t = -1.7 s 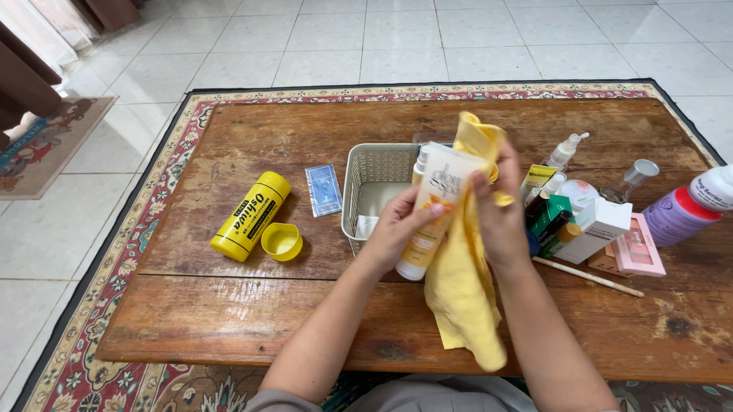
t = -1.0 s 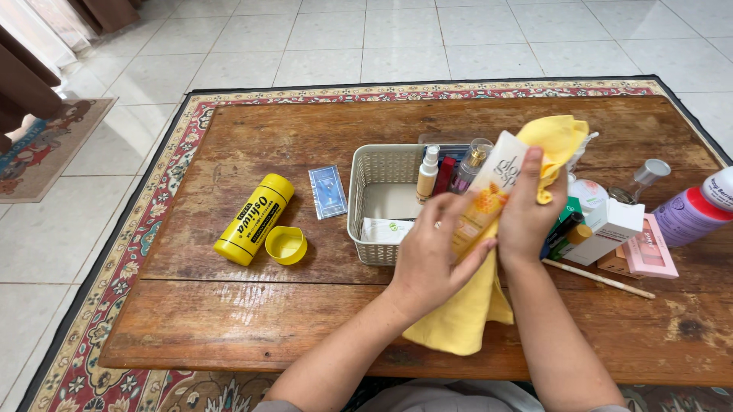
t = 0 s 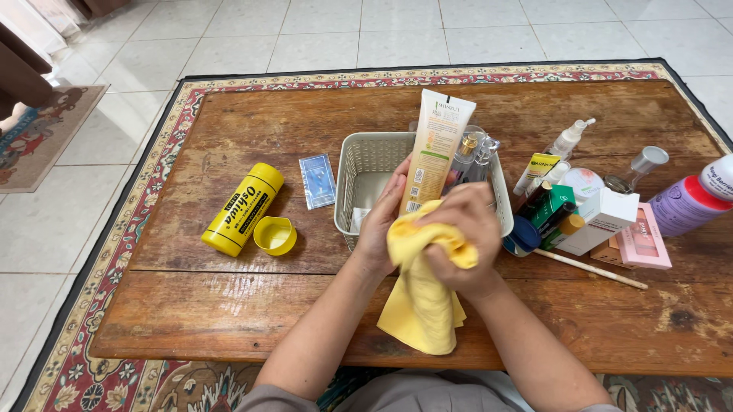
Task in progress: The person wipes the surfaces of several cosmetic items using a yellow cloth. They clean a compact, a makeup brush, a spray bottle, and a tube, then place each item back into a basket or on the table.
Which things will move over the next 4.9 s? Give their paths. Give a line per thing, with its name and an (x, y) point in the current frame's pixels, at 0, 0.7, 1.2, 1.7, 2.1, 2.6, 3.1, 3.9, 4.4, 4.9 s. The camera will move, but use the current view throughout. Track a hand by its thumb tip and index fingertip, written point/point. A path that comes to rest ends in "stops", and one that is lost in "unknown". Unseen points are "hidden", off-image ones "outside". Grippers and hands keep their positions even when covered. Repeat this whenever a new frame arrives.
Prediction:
white and orange Glow Spa tube: (433, 158) (418, 158) (448, 182) (480, 230) (467, 187) (480, 207) (425, 170) (418, 174) (380, 165) (392, 169)
yellow cloth: (426, 269) (415, 241) (475, 238) (470, 279) (503, 247) (477, 281) (455, 294) (466, 252) (450, 239) (446, 269)
left hand: (399, 177)/(424, 153) (395, 195)/(398, 150) (427, 205)/(432, 160) (470, 273)/(481, 205) (463, 237)/(455, 178) (475, 244)/(468, 190) (415, 205)/(412, 168) (392, 185)/(411, 161) (359, 178)/(380, 158) (444, 228)/(388, 161)
right hand: (433, 238)/(430, 216) (410, 248)/(408, 200) (525, 193)/(533, 153) (568, 176)/(531, 194) (618, 175)/(554, 150) (518, 181)/(496, 175) (440, 198)/(454, 161) (485, 177)/(478, 164) (501, 180)/(479, 179) (439, 214)/(444, 208)

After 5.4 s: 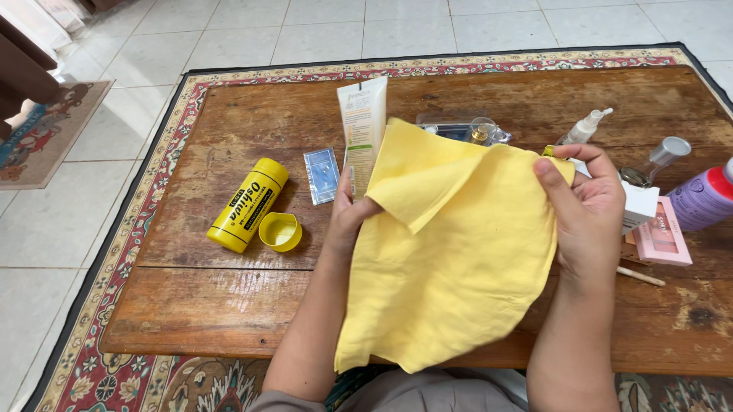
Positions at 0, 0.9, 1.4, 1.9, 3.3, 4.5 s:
white and orange Glow Spa tube: (362, 140) (407, 160) (371, 147) (348, 138) (402, 167) (397, 184)
yellow cloth: (449, 240) (440, 263) (462, 245) (531, 258) (439, 276) (440, 273)
left hand: (388, 197)/(382, 148) (433, 234)/(409, 156) (403, 201)/(374, 142) (373, 184)/(357, 142) (425, 209)/(405, 168) (388, 190)/(412, 167)
right hand: (543, 163)/(557, 150) (453, 202)/(451, 192) (549, 197)/(539, 168) (669, 193)/(655, 171) (447, 202)/(429, 206) (454, 215)/(446, 204)

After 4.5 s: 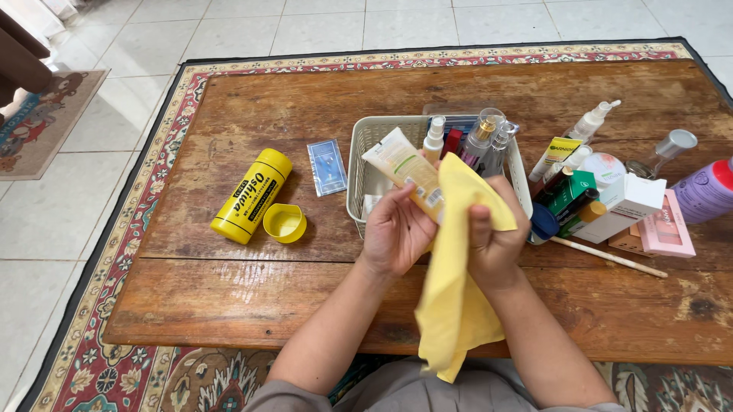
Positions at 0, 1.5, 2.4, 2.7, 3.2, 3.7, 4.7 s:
white and orange Glow Spa tube: (412, 174) (391, 178) (395, 161) (403, 173) (366, 176) (456, 187) (455, 215)
yellow cloth: (456, 263) (452, 261) (427, 269) (436, 267) (462, 244) (449, 276) (466, 278)
left hand: (402, 180)/(426, 157) (373, 191)/(414, 165) (374, 176)/(428, 146) (374, 173)/(430, 142) (324, 162)/(369, 136) (439, 203)/(456, 183) (467, 233)/(467, 200)
right hand: (472, 205)/(462, 194) (466, 184)/(445, 204) (412, 214)/(422, 175) (450, 197)/(439, 185) (541, 198)/(536, 172) (455, 201)/(503, 155) (499, 180)/(485, 190)

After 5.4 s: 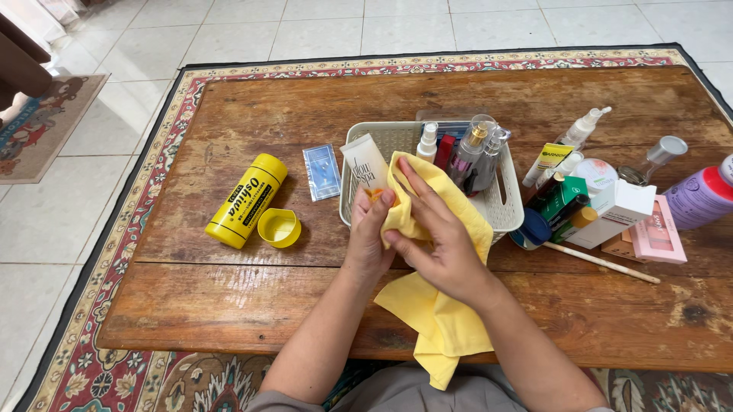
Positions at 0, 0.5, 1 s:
white and orange Glow Spa tube: (371, 174) (350, 192) (378, 172)
yellow cloth: (441, 286) (439, 282) (442, 267)
left hand: (386, 192)/(391, 171) (307, 173)/(339, 158) (373, 173)/(371, 151)
right hand: (396, 239)/(395, 191) (411, 235)/(408, 218) (460, 194)/(466, 178)

